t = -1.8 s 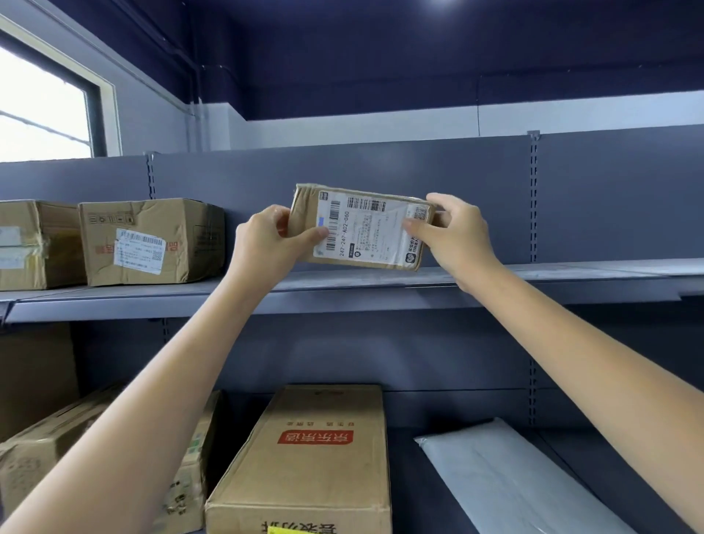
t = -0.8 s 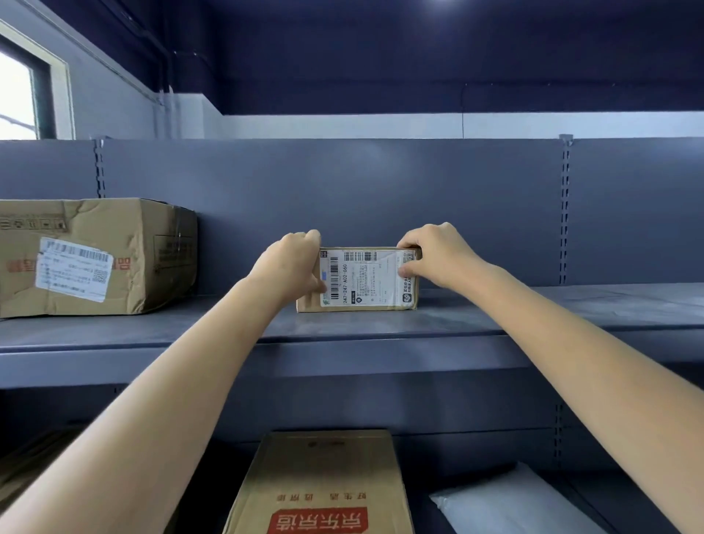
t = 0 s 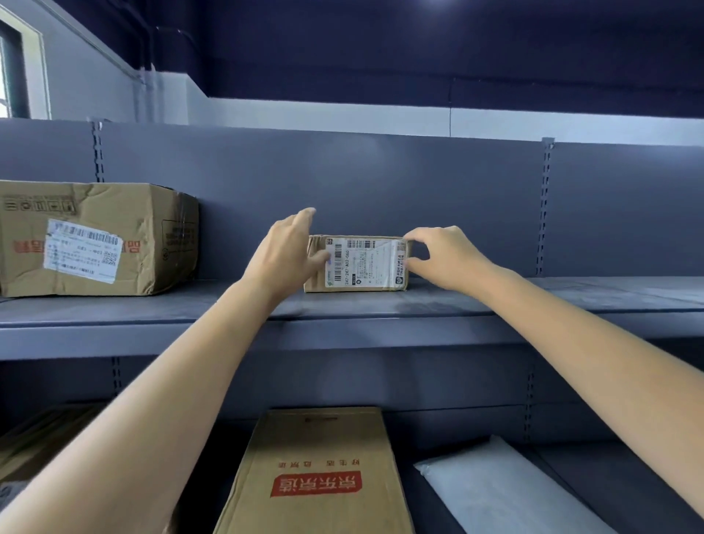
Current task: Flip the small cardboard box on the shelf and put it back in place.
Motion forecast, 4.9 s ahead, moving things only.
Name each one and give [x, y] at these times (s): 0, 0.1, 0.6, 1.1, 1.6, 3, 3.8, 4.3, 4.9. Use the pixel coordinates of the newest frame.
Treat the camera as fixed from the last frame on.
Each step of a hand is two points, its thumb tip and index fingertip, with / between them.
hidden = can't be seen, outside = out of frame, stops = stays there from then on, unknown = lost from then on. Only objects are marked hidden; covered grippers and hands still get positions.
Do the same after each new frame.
left hand: [328, 246]/[310, 203] [324, 254]/[305, 219] [111, 489]/[91, 363] unknown
right hand: [407, 256]/[401, 241] [415, 264]/[407, 251] [380, 404]/[353, 343] unknown

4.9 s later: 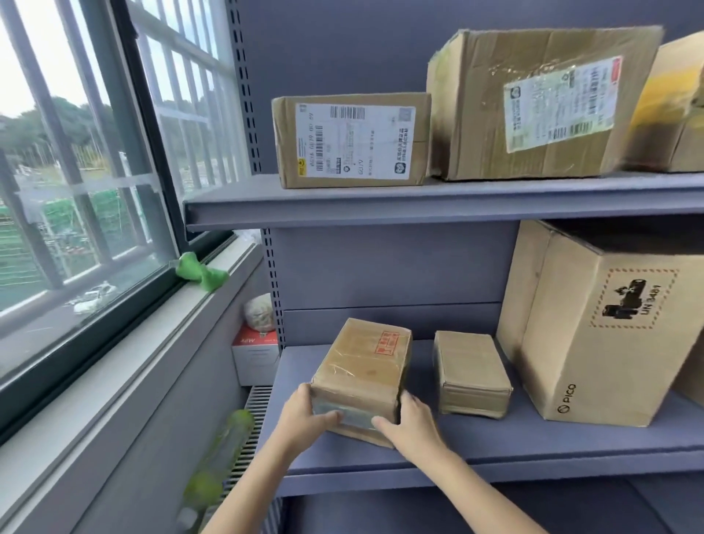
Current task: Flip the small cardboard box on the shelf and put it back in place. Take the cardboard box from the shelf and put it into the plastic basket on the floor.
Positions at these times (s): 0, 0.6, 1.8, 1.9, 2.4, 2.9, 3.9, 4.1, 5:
taped cardboard box with handwritten characters: [363, 380] [381, 392] [389, 388] [391, 388] [378, 412] [394, 430] outside hidden outside
left hand: [339, 411]/[323, 396] [348, 356]/[344, 345] [367, 436]/[347, 426] [365, 432]/[346, 417] [357, 418]/[328, 385] [363, 433]/[336, 398] outside unknown
right hand: [372, 416]/[391, 396] [404, 348]/[423, 318] [388, 365]/[404, 320] [401, 362]/[419, 323] [438, 401]/[434, 395] [451, 425]/[445, 439] unknown

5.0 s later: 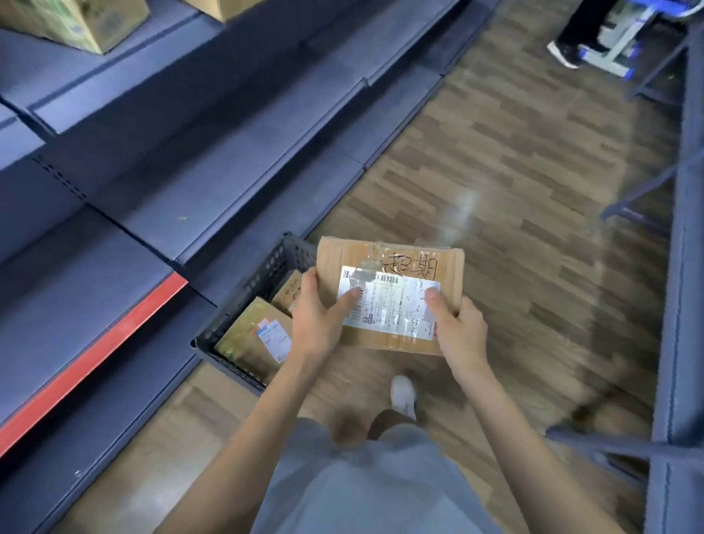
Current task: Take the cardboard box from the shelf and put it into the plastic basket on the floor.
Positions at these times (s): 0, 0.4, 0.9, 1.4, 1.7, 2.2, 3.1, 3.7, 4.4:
taped cardboard box with handwritten characters: [389, 295] [410, 253] [335, 270] [316, 287] [308, 290] [292, 287] [299, 291] [302, 284] [304, 296]
left hand: [358, 287]/[332, 271] [389, 250]/[360, 246] [315, 271]/[293, 282] [300, 294]/[286, 300] [297, 294]/[283, 300] [278, 284]/[264, 274] [299, 295]/[267, 297] [301, 305]/[296, 297] [306, 310]/[296, 319]
right hand: [431, 289]/[434, 301] [444, 226]/[446, 232] [354, 235]/[360, 240] [326, 259]/[333, 263] [324, 271]/[326, 271] [320, 298]/[319, 297] [327, 288]/[329, 283] [327, 290]/[320, 279] [328, 280]/[323, 269]

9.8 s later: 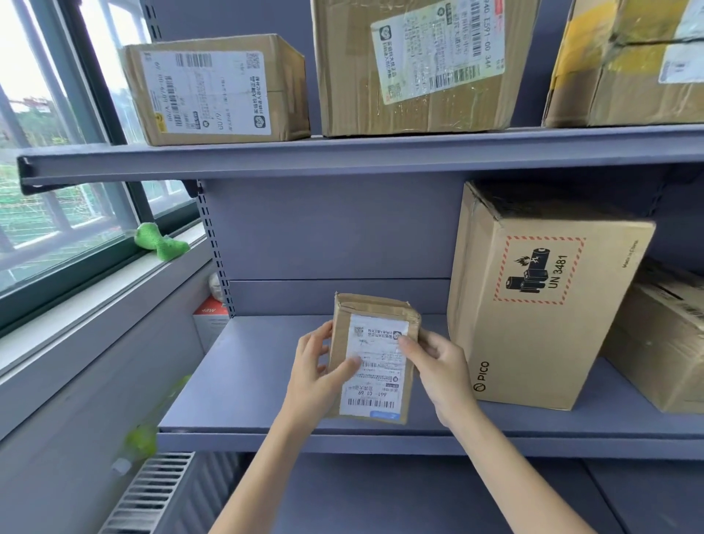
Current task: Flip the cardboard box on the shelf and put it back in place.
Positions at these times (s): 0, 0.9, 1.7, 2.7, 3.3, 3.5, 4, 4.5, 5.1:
small cube-like cardboard box with blue-marked label: [374, 359] [360, 375] [354, 335] stops
large PICO cardboard box: [544, 297] [544, 297] [544, 297] [544, 297] [532, 299] [544, 315] [568, 341] [514, 332] [535, 338]
left hand: [361, 358]/[345, 322] [358, 383]/[347, 331] [349, 346]/[329, 309] [474, 292]/[459, 246] [552, 234]/[513, 204] [571, 246]/[525, 211] [590, 288]/[542, 247] [546, 281]/[496, 249] [590, 268]/[542, 234]
right hand: [398, 339]/[393, 330] [385, 373]/[388, 329] [378, 346]/[382, 310] [580, 333]/[614, 306] [591, 246]/[623, 204] [612, 247]/[644, 201] [696, 302]/[693, 238] [599, 439]/[597, 387] [611, 450]/[591, 418]

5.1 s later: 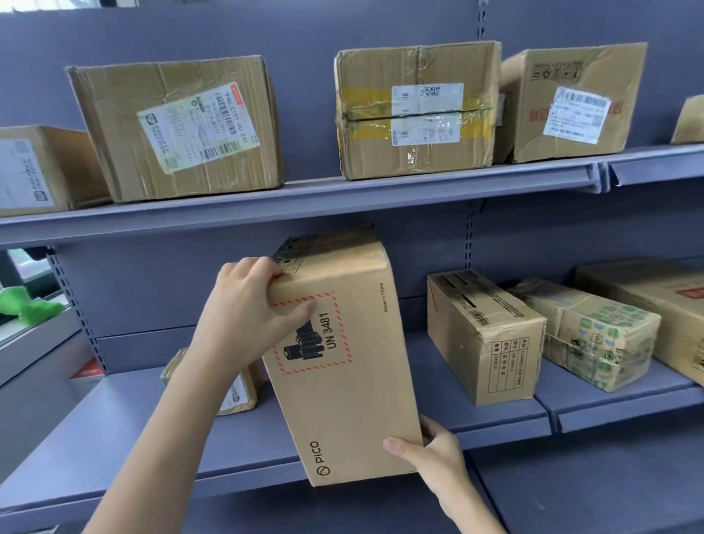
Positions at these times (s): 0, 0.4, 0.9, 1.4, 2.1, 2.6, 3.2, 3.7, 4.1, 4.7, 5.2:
large PICO cardboard box: [343, 358] [305, 360] [286, 366] [362, 388] [342, 407] [344, 402] [333, 374] [335, 380] [335, 381] [336, 364] [344, 392]
left hand: [313, 298]/[284, 273] [351, 287]/[334, 228] [278, 323]/[247, 260] [315, 381]/[279, 330] [250, 343]/[239, 336] [269, 359]/[242, 341] [272, 387]/[216, 338] [250, 411]/[216, 371] [234, 319]/[252, 332] [240, 408]/[228, 344] [263, 461]/[236, 402]
right hand: [381, 450]/[394, 423] [375, 432]/[398, 388] [352, 421]/[370, 381] [436, 426]/[462, 366] [422, 342]/[431, 323] [397, 357]/[406, 323] [390, 389]/[429, 311] [399, 407]/[437, 348] [428, 295]/[405, 306] [433, 397]/[431, 331] [431, 445]/[438, 387]

